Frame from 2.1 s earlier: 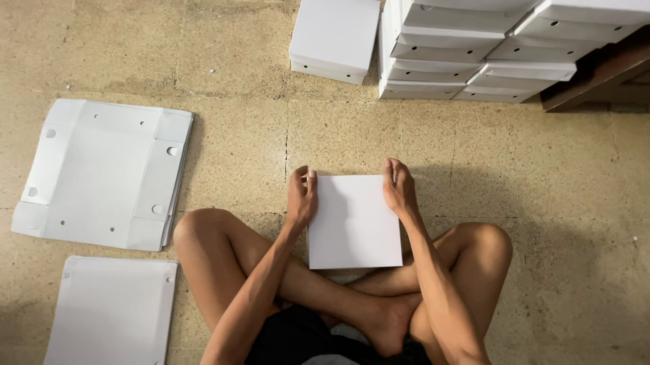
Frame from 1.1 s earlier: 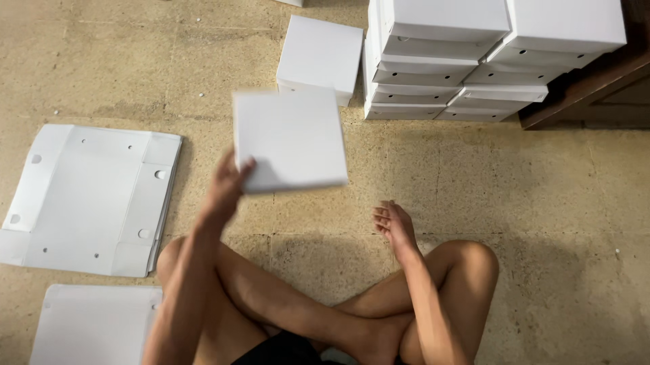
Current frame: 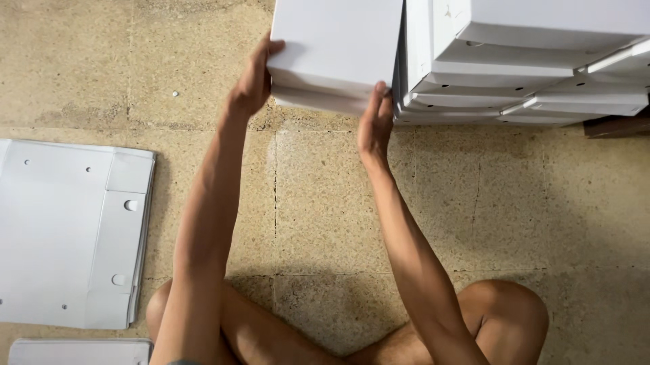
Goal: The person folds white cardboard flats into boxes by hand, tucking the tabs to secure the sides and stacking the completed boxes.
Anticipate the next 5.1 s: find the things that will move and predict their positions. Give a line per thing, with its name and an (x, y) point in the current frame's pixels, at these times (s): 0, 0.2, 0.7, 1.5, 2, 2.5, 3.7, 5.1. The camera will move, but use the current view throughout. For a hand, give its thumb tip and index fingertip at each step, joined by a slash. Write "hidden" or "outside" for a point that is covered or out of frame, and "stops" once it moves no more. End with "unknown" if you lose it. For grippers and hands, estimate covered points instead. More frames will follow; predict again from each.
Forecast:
white lidded cardboard box: (333, 46) (343, 56) (354, 55) stops
white lidded cardboard box: (320, 100) (334, 126) (341, 114) stops
foldable white cardboard box blank: (49, 231) (49, 231) (49, 231) (49, 231) (49, 231) (49, 231) (49, 231) (36, 234)
left hand: (281, 42)/(297, 32) (287, 79)/(297, 58) (198, 184)/(185, 160) (160, 205)/(130, 189) (160, 199)/(137, 179) (169, 172)/(137, 136) (144, 163)/(133, 157) (143, 166)/(130, 152)
right hand: (383, 87)/(365, 99) (396, 116)/(395, 107) (339, 251)/(363, 223) (320, 282)/(334, 252) (321, 277)/(333, 248) (321, 276)/(334, 246) (325, 269)/(338, 241) (155, 151)/(156, 142)

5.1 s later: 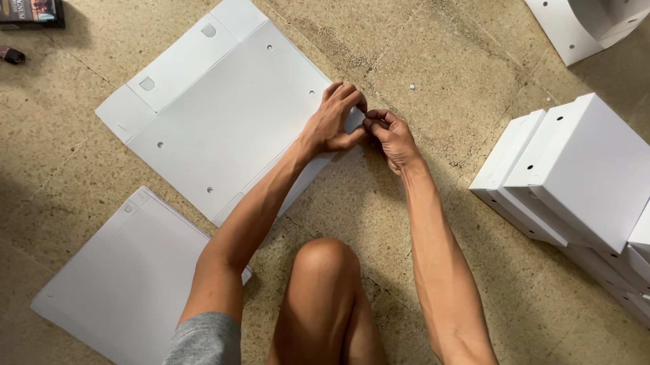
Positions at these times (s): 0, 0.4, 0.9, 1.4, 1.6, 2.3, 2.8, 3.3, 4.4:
foldable white cardboard box blank: (232, 117) (232, 116) (231, 118) outside outside outside (443, 306) (465, 322) (442, 309)
left hand: (365, 132)/(364, 113) (364, 133)/(364, 116) (334, 134)/(353, 102) unknown
right hand: (363, 120)/(367, 113) (363, 121)/(367, 114) (359, 124)/(360, 116) (362, 128)/(362, 123) (400, 143)/(385, 124) outside/(533, 356) (509, 358)/(491, 355) outside/(540, 354) (521, 322)/(504, 320)

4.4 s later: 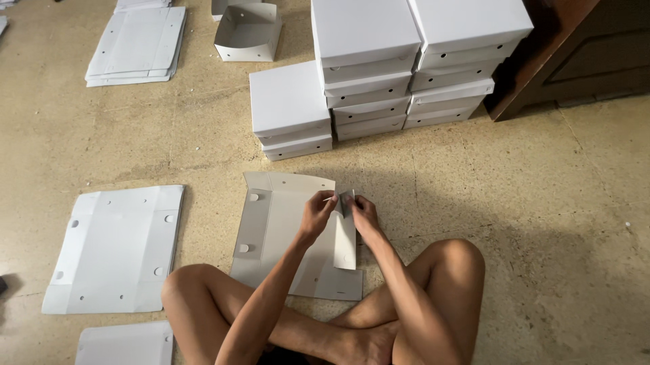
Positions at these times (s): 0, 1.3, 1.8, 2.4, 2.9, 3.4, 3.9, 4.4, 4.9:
foldable white cardboard box blank: (295, 235) (297, 231) (296, 230) (295, 219) (320, 224) (332, 231) (302, 215) (277, 225) (263, 227)
left hand: (337, 196)/(336, 194) (343, 204)/(344, 204) (342, 200)/(344, 192) (344, 228)/(349, 234) (344, 275)/(349, 278) (365, 281)/(374, 281) (263, 267)/(276, 262) (316, 254)/(313, 260) (303, 250)/(304, 252)
right hand: (347, 197)/(345, 206) (344, 198)/(341, 204) (343, 196)/(343, 197) (379, 186)/(373, 193) (370, 189)/(377, 184) (393, 204)/(395, 209) (342, 254)/(353, 258) (337, 246)/(350, 239) (314, 244)/(317, 238)

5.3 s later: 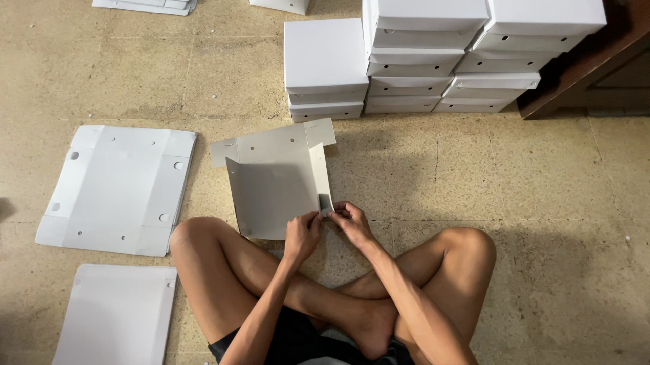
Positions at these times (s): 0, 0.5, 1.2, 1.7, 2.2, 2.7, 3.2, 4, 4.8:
foldable white cardboard box blank: (276, 187) (281, 186) (280, 185) (289, 183) (296, 175) (306, 185) (305, 203) stops
left hand: (318, 214)/(322, 217) (320, 211)/(321, 213) (321, 210)/(324, 208) (323, 206)/(325, 213) (331, 207)/(333, 207) (338, 217)/(337, 219) (344, 153)/(347, 137) (330, 146)/(334, 146) (342, 175)/(335, 181)
right hand: (328, 212)/(330, 208) (328, 211)/(330, 208) (328, 206)/(330, 210) (335, 205)/(338, 217) (331, 204)/(337, 218) (338, 226)/(352, 232) (341, 177)/(356, 180) (351, 183)/(353, 189) (349, 173)/(350, 185)

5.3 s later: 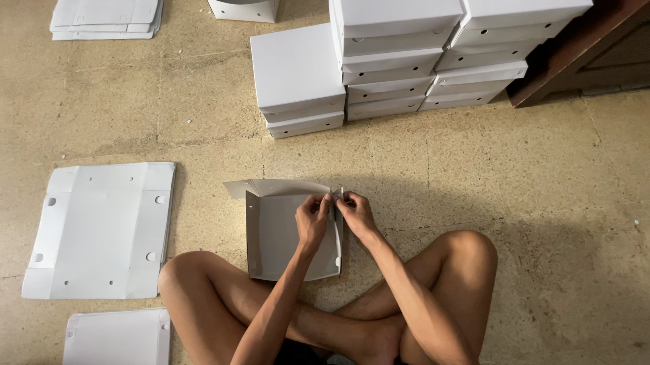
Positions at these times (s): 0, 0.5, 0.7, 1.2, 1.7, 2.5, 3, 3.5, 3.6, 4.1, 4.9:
foldable white cardboard box blank: (292, 231) (291, 232) (292, 233) (294, 233) (294, 234) (322, 221) (303, 216) (299, 219) (304, 224) (310, 228) (294, 206)
left hand: (329, 194)/(330, 199) (330, 195)/(334, 197) (328, 196)/(336, 195) (335, 200)/(338, 209) (341, 207)/(340, 211) (316, 269)/(328, 266) (337, 176)/(336, 176) (326, 174)/(330, 174) (330, 179)/(335, 178) (322, 176)/(321, 179) (342, 226)/(338, 220)
right hand: (330, 197)/(333, 204) (340, 200)/(344, 211) (339, 198)/(342, 210) (342, 202)/(347, 212) (335, 207)/(346, 213) (374, 187)/(382, 180) (364, 207)/(364, 202) (347, 195)/(350, 191) (346, 188)/(351, 178) (357, 187)/(352, 183) (340, 218)/(341, 219)

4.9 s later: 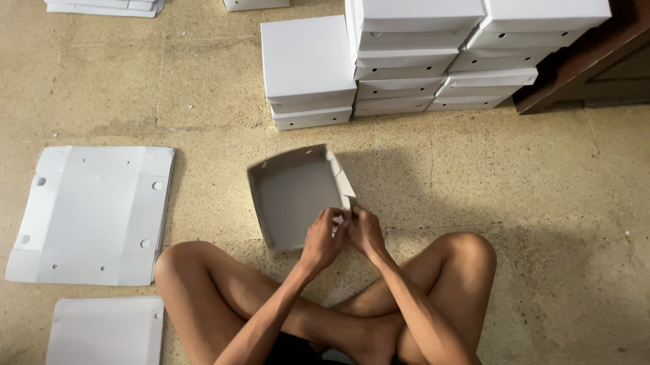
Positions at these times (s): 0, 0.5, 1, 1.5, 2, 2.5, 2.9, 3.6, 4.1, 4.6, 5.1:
foldable white cardboard box blank: (300, 199) (303, 185) (302, 183) (302, 184) (295, 186) (314, 192) (319, 204) (320, 198) (321, 199) (316, 203) (298, 210)
left hand: (347, 222)/(343, 215) (334, 219)/(335, 221) (335, 211)/(336, 211) (337, 211)/(335, 214) (335, 210)/(336, 205) (291, 203)/(267, 179) (287, 236)/(274, 197) (283, 176)/(292, 156) (284, 175)/(289, 159) (280, 210)/(269, 178) (220, 233)/(200, 213)
right hand: (345, 214)/(346, 215) (344, 215)/(344, 206) (343, 212)/(350, 204) (338, 212)/(344, 205) (339, 213)/(338, 211) (351, 229)/(357, 234) (357, 231)/(365, 243) (357, 163)/(345, 154) (356, 164)/(350, 159) (350, 197)/(361, 178) (318, 200)/(340, 174)

